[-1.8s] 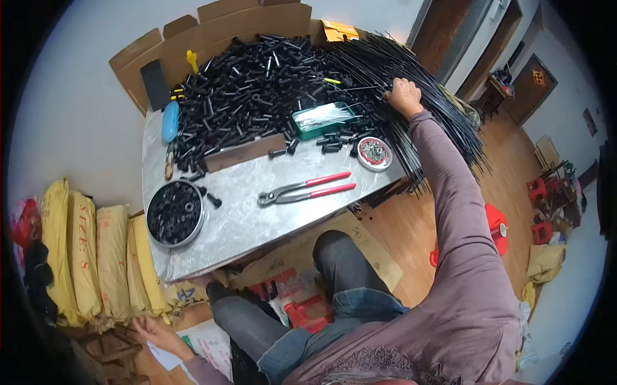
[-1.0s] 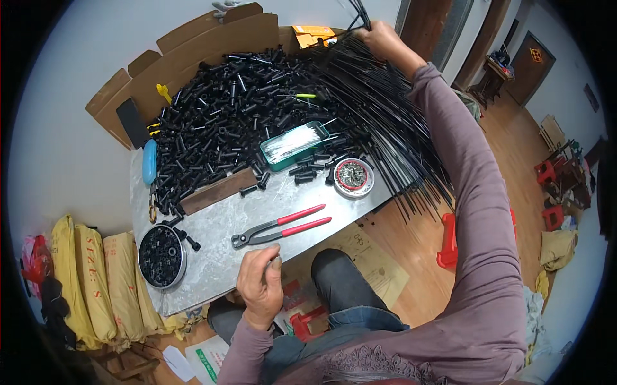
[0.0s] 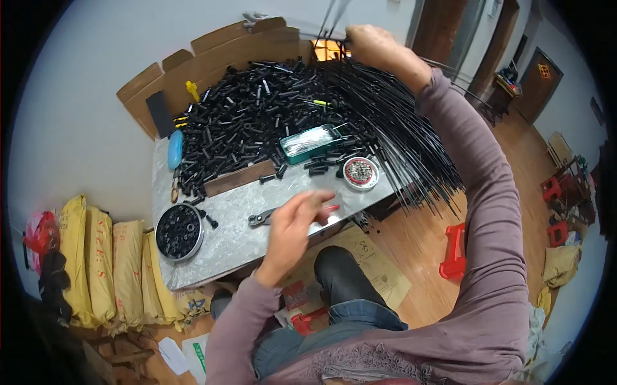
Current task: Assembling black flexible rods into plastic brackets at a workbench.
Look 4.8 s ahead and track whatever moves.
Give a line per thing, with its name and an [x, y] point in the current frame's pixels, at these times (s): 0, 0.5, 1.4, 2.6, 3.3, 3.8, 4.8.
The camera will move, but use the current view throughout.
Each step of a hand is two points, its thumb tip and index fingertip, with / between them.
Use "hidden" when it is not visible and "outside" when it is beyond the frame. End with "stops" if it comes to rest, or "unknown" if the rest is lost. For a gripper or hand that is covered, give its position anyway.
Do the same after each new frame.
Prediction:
bundle of thin black rods: [355, 42] [351, 111] [433, 45] [356, 68] [225, 85] [232, 114] [283, 127]
left hand: [313, 198]/[329, 199] [280, 118]/[297, 132] [239, 44]/[263, 48] [270, 80]/[301, 99] [258, 48]/[258, 59] [231, 69]/[255, 89] [277, 75]/[300, 89]
right hand: [348, 43]/[353, 40] [358, 104]/[359, 101] [417, 45]/[418, 44] [333, 72]/[342, 85] [255, 168]/[253, 171] [354, 103]/[353, 105] [406, 84]/[411, 87]

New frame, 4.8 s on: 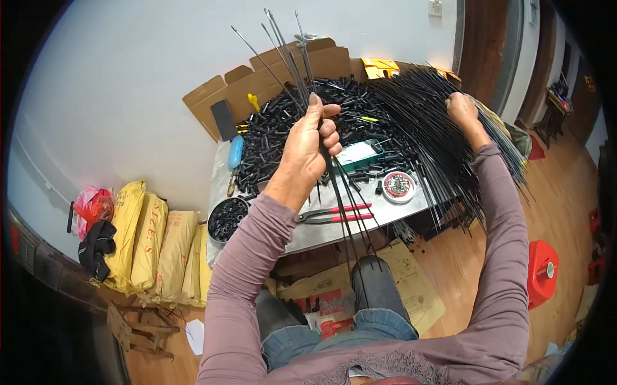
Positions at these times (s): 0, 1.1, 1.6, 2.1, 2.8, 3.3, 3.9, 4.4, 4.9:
bundle of thin black rods: [321, 140] [301, 155] [284, 154] [291, 163] [300, 157] [329, 155] [311, 143] [329, 128] [337, 148]
left hand: [315, 97]/[336, 109] [282, 125]/[298, 127] [267, 121]/[283, 126] [276, 121]/[291, 127] [278, 110]/[296, 111] [330, 133]/[346, 139] [307, 114]/[319, 117] [310, 106]/[336, 107] [321, 113]/[342, 116]
right hand: [445, 101]/[451, 105] [318, 161]/[315, 170] [328, 144]/[330, 157] [365, 115]/[362, 126] [325, 167]/[330, 177] [335, 114]/[338, 122] [361, 103]/[369, 112] [340, 139]/[349, 133] [331, 146]/[331, 153]

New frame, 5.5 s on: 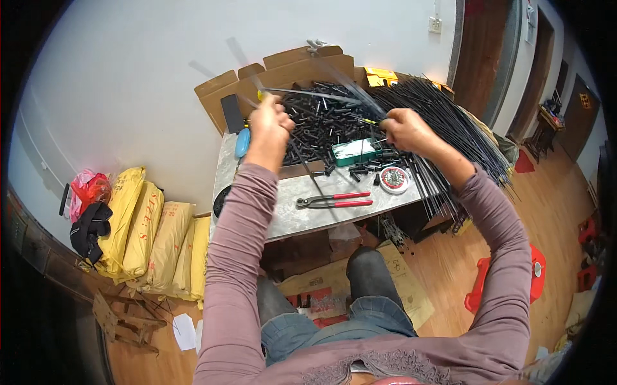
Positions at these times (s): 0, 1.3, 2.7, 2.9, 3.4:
bundle of thin black rods: [371, 111] [309, 156] [298, 185] [296, 197] [301, 182]
red-handled pincers: [334, 201] [331, 204] hidden [339, 176] [339, 176]
left hand: [269, 94]/[278, 97] [316, 137]/[326, 131] [296, 205]/[294, 197] [290, 168]/[294, 160] [300, 181]/[305, 174]
right hand: [384, 123]/[385, 129] [346, 206]/[348, 196] [291, 165]/[283, 167] [293, 204]/[287, 209] [359, 149]/[363, 148]

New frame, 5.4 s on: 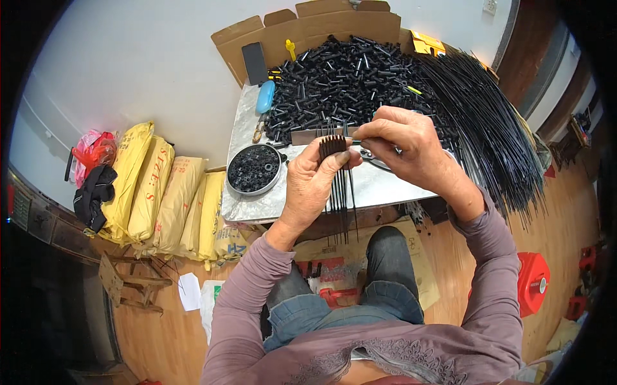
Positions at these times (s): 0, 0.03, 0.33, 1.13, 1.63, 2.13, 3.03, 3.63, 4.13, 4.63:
thin silver wire: [371, 143] [371, 143] [366, 143] [345, 139] [340, 136] [341, 139] [330, 142] [337, 145] [335, 141] [333, 130]
left hand: [345, 153]/[350, 144] [345, 154]/[350, 144] [352, 157]/[359, 146] [346, 159]/[351, 143] [341, 154]/[347, 141] [347, 161]/[354, 147] [340, 161]/[349, 149] [351, 164]/[360, 158] [352, 163]/[361, 161] [355, 216]/[361, 178]
right hand: [370, 141]/[366, 136] [368, 142]/[366, 137] [370, 139]/[368, 137] [355, 140]/[351, 131] [351, 138]/[345, 129] [351, 139]/[349, 130] [339, 141]/[344, 134] [346, 143]/[351, 136] [343, 145]/[346, 130] [325, 139]/[328, 130]

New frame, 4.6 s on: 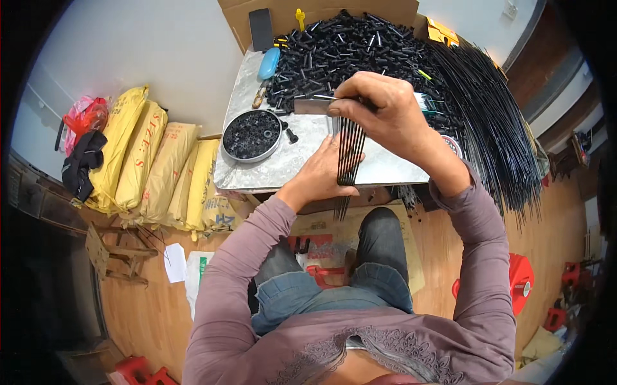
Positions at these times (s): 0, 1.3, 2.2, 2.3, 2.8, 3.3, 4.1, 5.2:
thin silver wire: [347, 98] hidden [378, 205] [383, 209] [380, 197] [383, 197] [391, 194] [392, 183]
thin silver wire: hidden [414, 96] [356, 102] [355, 101] [351, 100] [349, 101] [346, 101] [344, 100]
right hand: [338, 106]/[342, 98] [398, 95]/[402, 93] [364, 104]/[359, 101] [363, 104]/[358, 100] [360, 103]/[357, 100] [367, 106]/[360, 101] [363, 104]/[358, 101] [353, 98]/[350, 95]

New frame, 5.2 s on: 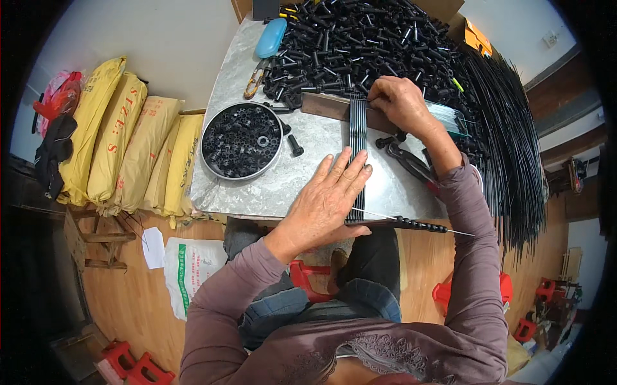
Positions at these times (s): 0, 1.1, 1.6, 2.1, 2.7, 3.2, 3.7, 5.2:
bundle of thin black rods: [358, 181] [358, 181] [358, 180] [362, 182] [370, 187] [370, 201] [386, 230] [381, 225]
thin silver wire: [413, 222] [411, 205] [417, 187] [418, 188] [402, 169] [421, 176] [418, 165] [413, 142]
left hand: [358, 231]/[371, 168] [366, 230]/[372, 168] [366, 229]/[373, 169] [367, 229]/[374, 170] [366, 227]/[372, 169] [364, 227]/[375, 165] [389, 189]/[391, 171] [356, 168]/[364, 154]
right hand: [376, 98]/[374, 95] [392, 107]/[389, 101] [380, 111]/[361, 102] [389, 118]/[370, 106] [402, 136]/[386, 115] [403, 195]/[395, 163] [414, 183]/[403, 160] [406, 155]/[387, 142]

